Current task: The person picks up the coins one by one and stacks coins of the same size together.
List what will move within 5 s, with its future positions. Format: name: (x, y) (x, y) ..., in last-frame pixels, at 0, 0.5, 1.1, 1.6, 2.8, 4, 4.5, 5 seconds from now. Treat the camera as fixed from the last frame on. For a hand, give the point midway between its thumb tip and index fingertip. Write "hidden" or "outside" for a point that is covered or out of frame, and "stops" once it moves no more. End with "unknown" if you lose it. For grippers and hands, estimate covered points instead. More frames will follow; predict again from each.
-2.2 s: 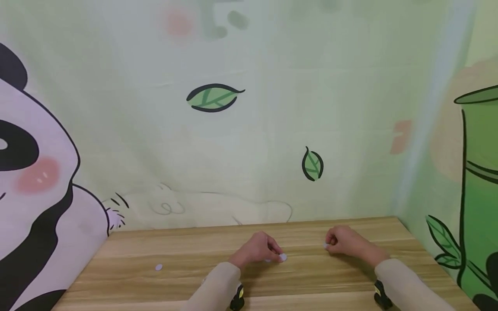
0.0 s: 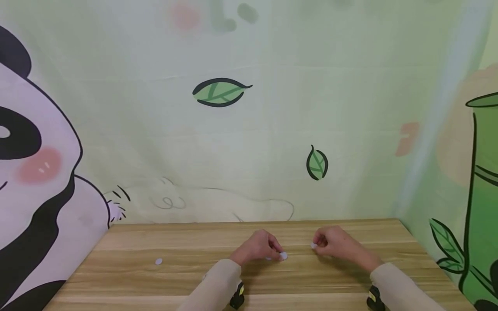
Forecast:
small white coin: (314, 246) (308, 248) (302, 253) (299, 255) stops
left hand: (276, 248) (276, 248) (276, 248) (276, 248) (275, 241) (171, 245) (163, 253) (165, 253)
right hand: (306, 239) (300, 241) (296, 246) (292, 248) stops

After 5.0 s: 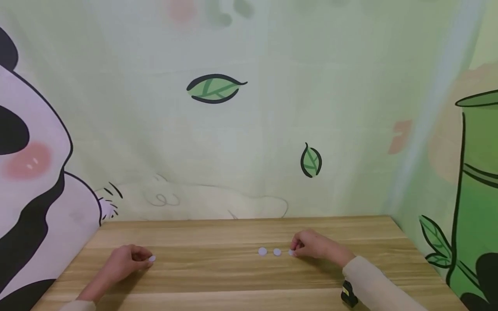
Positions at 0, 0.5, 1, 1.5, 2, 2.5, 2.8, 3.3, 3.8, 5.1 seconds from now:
small white coin: (153, 258) (153, 258) (154, 257) (154, 259) (161, 258) (177, 246) (189, 239) (206, 239) (218, 238) (250, 242)
left hand: (159, 251) (159, 251) (160, 251) (160, 252) (167, 250) (181, 239) (192, 233) (208, 232) (219, 232) (247, 236)

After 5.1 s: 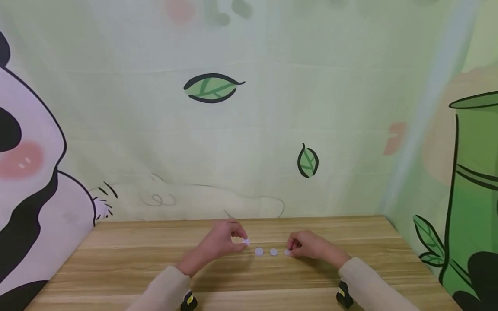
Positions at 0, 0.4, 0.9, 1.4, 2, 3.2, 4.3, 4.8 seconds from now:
small white coin: (247, 242) (258, 245) (261, 246) (268, 245) (271, 244) (275, 244) (283, 247) (285, 249)
left hand: (244, 236) (254, 239) (257, 240) (264, 240) (267, 238) (270, 238) (277, 242) (279, 243)

